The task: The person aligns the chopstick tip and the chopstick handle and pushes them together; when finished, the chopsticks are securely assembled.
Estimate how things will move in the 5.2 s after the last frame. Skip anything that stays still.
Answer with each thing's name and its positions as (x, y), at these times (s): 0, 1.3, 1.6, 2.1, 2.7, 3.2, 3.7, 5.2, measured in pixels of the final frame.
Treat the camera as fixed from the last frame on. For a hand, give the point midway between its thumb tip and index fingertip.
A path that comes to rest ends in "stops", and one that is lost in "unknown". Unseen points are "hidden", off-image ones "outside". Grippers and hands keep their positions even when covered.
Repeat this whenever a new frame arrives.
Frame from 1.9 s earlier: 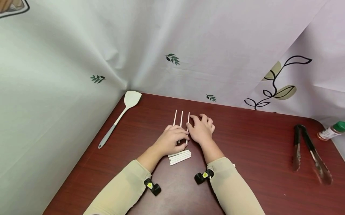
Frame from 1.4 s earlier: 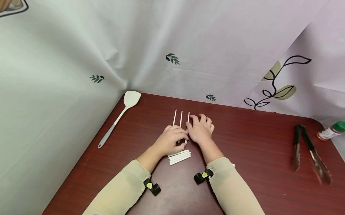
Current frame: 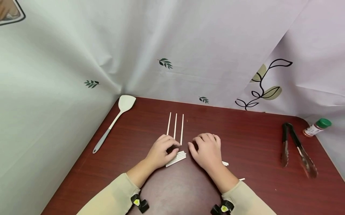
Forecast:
white chopstick handle: hidden hidden hidden hidden (176, 160) (176, 157) (179, 161) (185, 171)
white chopstick tip: hidden hidden hidden hidden (216, 164) (219, 156) (215, 160) (203, 173)
bunch of white chopstick handles: (177, 158) (178, 158) (179, 159) (181, 162) (182, 165) (179, 161) stops
left hand: (176, 149) (178, 162) (178, 162) (179, 162) (178, 164) (179, 159) (181, 164) (191, 175)
right hand: (190, 144) (210, 162) (209, 164) (208, 168) (210, 169) (214, 159) (208, 161) (196, 175)

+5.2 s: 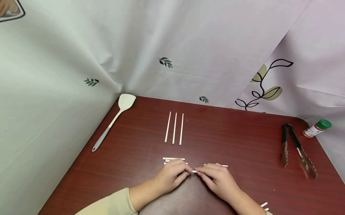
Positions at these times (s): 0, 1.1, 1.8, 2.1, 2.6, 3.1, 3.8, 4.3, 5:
white chopstick handle: (184, 171) (193, 171) (193, 166) (192, 152) (189, 147) (188, 142) (186, 139) stops
white chopstick tip: (202, 173) (211, 160) (201, 142) (198, 133) (192, 128) (189, 125) stops
left hand: (190, 175) (190, 177) (193, 172) (191, 158) (189, 150) (187, 147) (185, 144) stops
right hand: (195, 174) (207, 161) (201, 137) (197, 129) (191, 124) (187, 123) (186, 121) (186, 121) (190, 121)

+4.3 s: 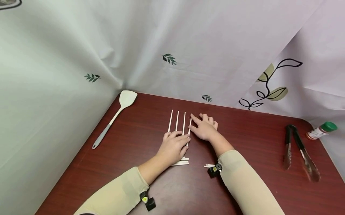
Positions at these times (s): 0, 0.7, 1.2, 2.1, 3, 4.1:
white chopstick tip: (210, 165) (210, 165) (210, 165) (210, 165) (210, 165) (218, 170)
left hand: (187, 144) (188, 142) (188, 148) (183, 162) (179, 161) (179, 161)
right hand: (188, 120) (192, 120) (198, 127) (220, 137) (221, 161) (212, 170)

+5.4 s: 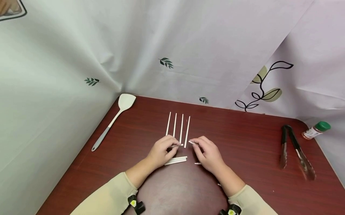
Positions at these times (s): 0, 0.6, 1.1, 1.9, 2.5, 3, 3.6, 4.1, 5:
white chopstick handle: (175, 145) (178, 151) (177, 151) (176, 151) (174, 149) (172, 145) (175, 143) (182, 149) (197, 143)
white chopstick tip: (195, 144) (196, 151) (195, 152) (194, 152) (192, 150) (189, 146) (194, 140) (197, 129) (199, 124)
left hand: (177, 148) (180, 154) (180, 153) (180, 153) (178, 150) (175, 146) (175, 145) (183, 153) (198, 149)
right hand: (190, 145) (185, 152) (186, 153) (184, 153) (182, 152) (178, 147) (184, 138) (197, 124) (198, 119)

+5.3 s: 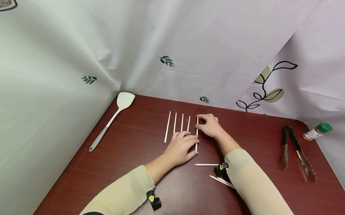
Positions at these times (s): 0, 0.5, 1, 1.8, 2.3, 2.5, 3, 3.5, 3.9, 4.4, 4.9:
white chopstick handle: hidden hidden hidden hidden (176, 159) (177, 159) (179, 162) (180, 162) (179, 165) (185, 160) (189, 160)
white chopstick tip: (207, 165) (207, 165) (207, 165) (207, 165) (207, 165) (207, 165) (206, 165) (206, 165) (207, 165) (210, 158) (207, 162)
bunch of white chopstick handles: (179, 164) (179, 164) (179, 164) (179, 164) (179, 164) (177, 164) (181, 167) (183, 166) (185, 168) stops
pair of white chopstick tips: (223, 182) (223, 182) (223, 182) (223, 182) (220, 181) (222, 183) (209, 176) stops
left hand: (197, 148) (195, 147) (195, 146) (188, 149) (173, 163) (173, 166) (178, 163) (178, 165) (177, 167) (183, 162) (188, 163)
right hand: (195, 121) (194, 121) (193, 120) (219, 130) (224, 180) (216, 183) (204, 167) (202, 167) (202, 168) (205, 160) (202, 166)

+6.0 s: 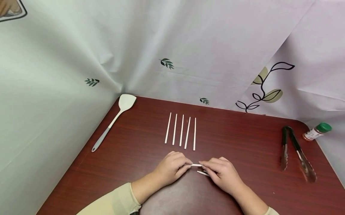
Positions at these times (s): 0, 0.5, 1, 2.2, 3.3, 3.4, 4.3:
white chopstick handle: (192, 165) (193, 166) (194, 165) (204, 149) (202, 143) stops
white chopstick tip: (208, 167) (208, 167) (209, 165) (210, 130) (202, 127) stops
left hand: (190, 167) (191, 168) (191, 167) (203, 157) (202, 150) stops
right hand: (199, 167) (200, 168) (201, 167) (209, 126) (202, 129) (202, 130) (206, 130)

